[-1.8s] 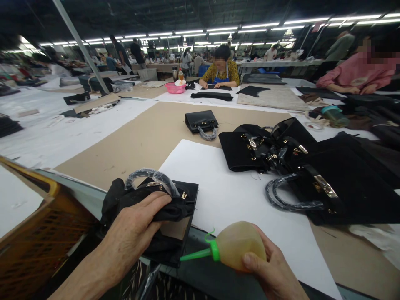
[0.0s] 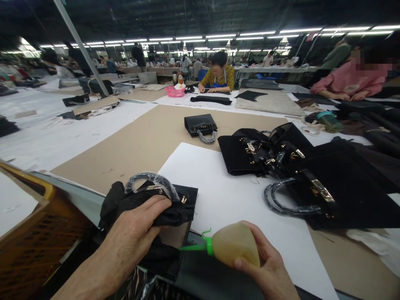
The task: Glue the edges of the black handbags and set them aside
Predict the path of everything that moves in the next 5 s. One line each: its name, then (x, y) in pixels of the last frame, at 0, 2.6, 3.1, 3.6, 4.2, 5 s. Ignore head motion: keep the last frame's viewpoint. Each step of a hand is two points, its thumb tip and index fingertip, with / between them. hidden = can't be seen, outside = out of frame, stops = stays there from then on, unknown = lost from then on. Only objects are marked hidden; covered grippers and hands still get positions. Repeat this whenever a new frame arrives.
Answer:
glue squeeze bottle with green nozzle: (234, 246) (351, 166) (227, 123) (225, 125) (211, 139) (229, 137)
black handbag with plastic-wrapped handles: (159, 227) hidden (186, 179) (183, 174) (189, 187) (195, 193)
right hand: (235, 257)/(239, 224) (396, 176)/(322, 154) (240, 117)/(224, 120) (236, 118)/(225, 120) (228, 129)/(210, 135) (245, 130)/(228, 129)

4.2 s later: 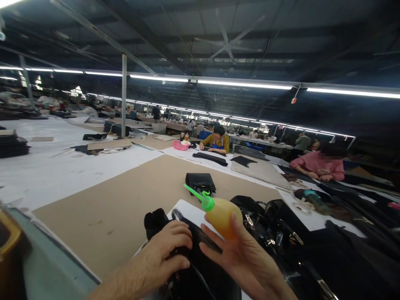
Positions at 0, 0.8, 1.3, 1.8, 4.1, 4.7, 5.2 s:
glue squeeze bottle with green nozzle: (223, 217) (236, 218) (241, 217) (240, 219) stops
black handbag with plastic-wrapped handles: (201, 267) (201, 276) (201, 264) (200, 264) (195, 259) (198, 261) (200, 259)
left hand: (189, 257)/(191, 256) (197, 237)/(187, 227) (190, 240)/(189, 228) (202, 235)/(188, 230) (182, 221)/(173, 232) (188, 238)/(192, 224) (189, 232)/(188, 231)
right hand: (236, 214)/(221, 212) (248, 216)/(234, 208) (252, 215)/(238, 206) (251, 220)/(238, 208) (248, 218)/(238, 210) stops

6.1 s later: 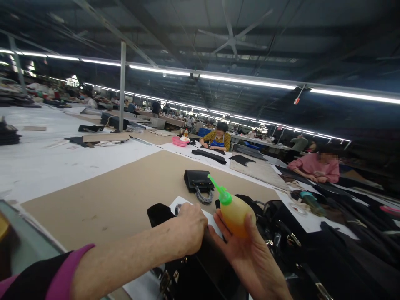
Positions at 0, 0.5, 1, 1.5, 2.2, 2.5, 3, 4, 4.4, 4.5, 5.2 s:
glue squeeze bottle with green nozzle: (236, 215) (238, 217) (237, 217) (238, 218) (244, 216) (244, 216) (247, 219) (241, 217) (270, 234) (271, 239) (276, 282)
black handbag with plastic-wrapped handles: (200, 267) (198, 266) (200, 265) (202, 266) (205, 266) (202, 264) (201, 270) (197, 267) (195, 268) (182, 267) outside
left hand: (191, 246)/(197, 240) (187, 223)/(193, 222) (178, 226)/(191, 225) (203, 243)/(191, 219) (191, 228)/(192, 225) (193, 227)/(194, 229) (195, 229)/(191, 229) (193, 229)/(193, 231) (201, 222)/(197, 225) (202, 221)/(196, 220) (187, 292)/(185, 270)
right hand: (251, 211)/(234, 206) (250, 214)/(234, 207) (250, 215)/(236, 208) (251, 217)/(238, 209) (256, 214)/(245, 208) (254, 216)/(244, 208) (256, 216)/(251, 207) (253, 217)/(243, 208) (289, 234)/(266, 220) (295, 241)/(270, 226) (281, 296)/(281, 252)

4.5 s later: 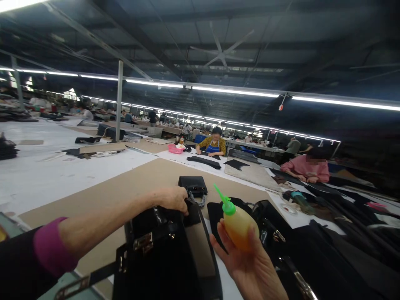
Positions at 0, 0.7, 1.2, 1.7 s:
glue squeeze bottle with green nozzle: (239, 226) (244, 261) (235, 264) (233, 262)
black handbag with plastic-wrapped handles: (168, 257) (144, 292) outside outside
left hand: (186, 217)/(182, 217) (172, 279)/(171, 261) (166, 287)/(166, 274) (167, 287)/(165, 272)
right hand: (254, 224)/(241, 216) (245, 270)/(251, 238) (234, 271)/(240, 240) (231, 274)/(238, 240)

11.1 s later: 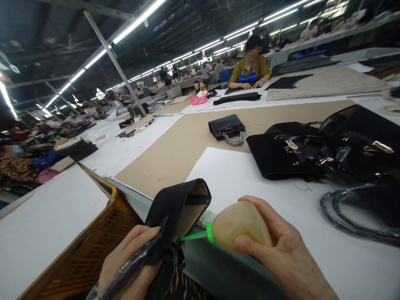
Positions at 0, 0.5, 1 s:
left hand: (161, 248)/(163, 235) (165, 245)/(165, 232) (164, 240)/(168, 233)

